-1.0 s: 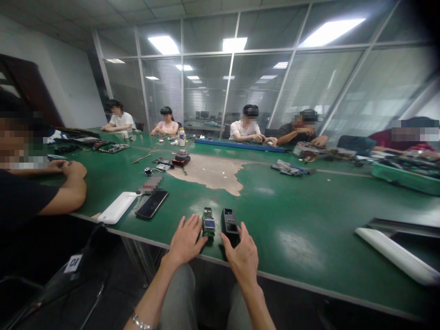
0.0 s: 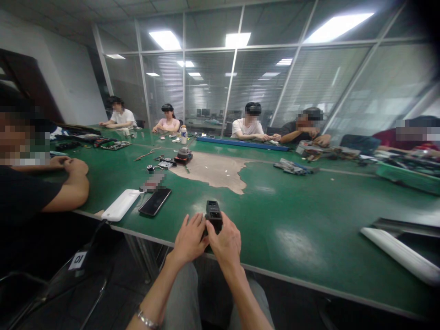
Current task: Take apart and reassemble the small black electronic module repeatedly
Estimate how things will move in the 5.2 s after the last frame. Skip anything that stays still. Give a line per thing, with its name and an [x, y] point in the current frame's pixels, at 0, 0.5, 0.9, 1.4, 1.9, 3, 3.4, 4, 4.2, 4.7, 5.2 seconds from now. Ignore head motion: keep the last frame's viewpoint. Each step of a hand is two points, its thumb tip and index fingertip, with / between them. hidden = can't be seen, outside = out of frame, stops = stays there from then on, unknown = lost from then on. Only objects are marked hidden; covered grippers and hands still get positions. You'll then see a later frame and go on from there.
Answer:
black plastic module casing: [214, 215] [214, 222] [214, 221] [220, 209] [237, 224] [237, 226] [221, 212] [213, 222] [214, 223] [214, 221] [227, 207]
right hand: [211, 222]/[218, 212] [211, 231]/[218, 220] [209, 229]/[219, 217] [219, 218]/[226, 208] [235, 231]/[243, 222] [234, 233]/[243, 224] [218, 220]/[224, 212] [211, 229]/[218, 218] [212, 231]/[218, 220] [209, 229]/[220, 219] [225, 217]/[232, 210]

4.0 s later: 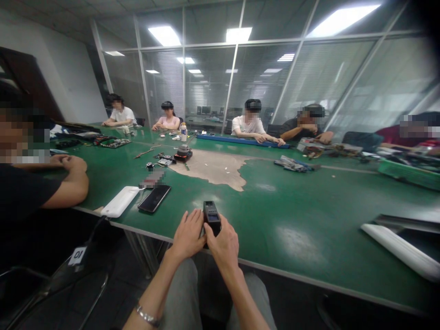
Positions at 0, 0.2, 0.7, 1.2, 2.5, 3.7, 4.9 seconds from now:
black plastic module casing: [212, 217] [213, 218] [212, 217] [225, 203] [237, 220] [211, 217] [235, 208]
left hand: [205, 231]/[205, 213] [206, 233]/[205, 212] [207, 234]/[206, 214] [213, 235]/[208, 215] [211, 231]/[207, 215] [205, 231]/[204, 213] [212, 232]/[206, 215]
right hand: [210, 224]/[217, 214] [210, 226]/[217, 215] [208, 225]/[219, 214] [224, 213]/[231, 205] [234, 226]/[243, 220] [208, 225]/[215, 217] [233, 217]/[242, 209]

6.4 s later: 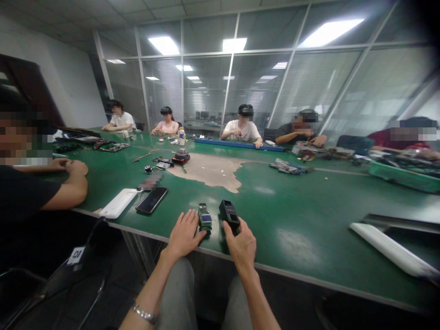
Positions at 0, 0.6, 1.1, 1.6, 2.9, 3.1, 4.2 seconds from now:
black plastic module casing: [230, 215] [205, 209] [205, 216] [204, 216] [231, 219] [232, 219] [207, 207]
right hand: [227, 222]/[234, 217] [203, 215]/[209, 210] [203, 224]/[209, 215] [202, 224]/[208, 216] [227, 226]/[239, 220] [227, 226]/[242, 219] [204, 213]/[213, 208]

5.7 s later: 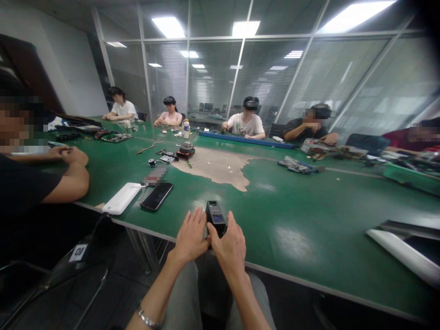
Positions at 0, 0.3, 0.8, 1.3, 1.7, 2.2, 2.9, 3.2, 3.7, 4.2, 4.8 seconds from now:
black plastic module casing: [217, 217] [215, 217] [242, 211] [242, 221] [243, 222] [232, 211] [218, 209] [217, 211] [218, 219] [219, 217] [224, 205]
right hand: [212, 225]/[229, 213] [214, 223]/[220, 216] [240, 219]/[250, 212] [240, 229]/[253, 221] [240, 229]/[257, 222] [232, 219]/[241, 214] [216, 214]/[224, 211] [214, 219]/[225, 211] [212, 229]/[227, 216] [215, 224]/[227, 216] [225, 212]/[231, 206]

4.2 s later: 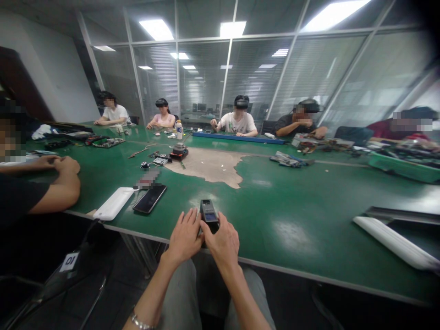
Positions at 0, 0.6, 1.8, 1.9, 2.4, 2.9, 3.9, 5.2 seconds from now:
black plastic module casing: [210, 215] [214, 203] [233, 219] [233, 220] [224, 207] [204, 211] [206, 217] [234, 218]
left hand: [203, 232]/[203, 214] [208, 232]/[204, 214] [208, 231]/[203, 215] [208, 231]/[204, 215] [207, 232]/[203, 216] [205, 231]/[202, 214] [202, 233]/[200, 214] [211, 226]/[209, 214]
right hand: [206, 222]/[218, 213] [214, 210]/[220, 204] [229, 226]/[248, 217] [229, 226]/[247, 217] [223, 215]/[230, 210] [204, 213]/[212, 209] [201, 225]/[216, 214] [229, 225]/[243, 218]

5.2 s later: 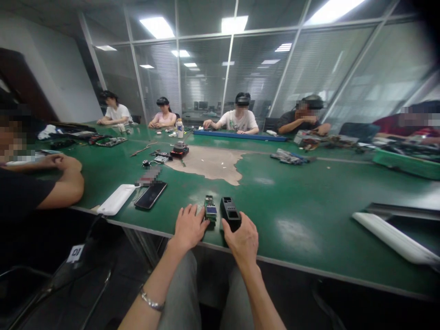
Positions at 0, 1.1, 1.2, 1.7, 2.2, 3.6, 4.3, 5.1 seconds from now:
black plastic module casing: [230, 213] [231, 213] [231, 213] [231, 212] [218, 194] [212, 206] [212, 202] [232, 206]
right hand: [226, 219]/[240, 212] [250, 219]/[249, 216] [234, 217]/[249, 212] [228, 219]/[241, 212] [217, 202]/[227, 197] [206, 213]/[221, 204] [209, 209]/[217, 201] [230, 212]/[239, 206]

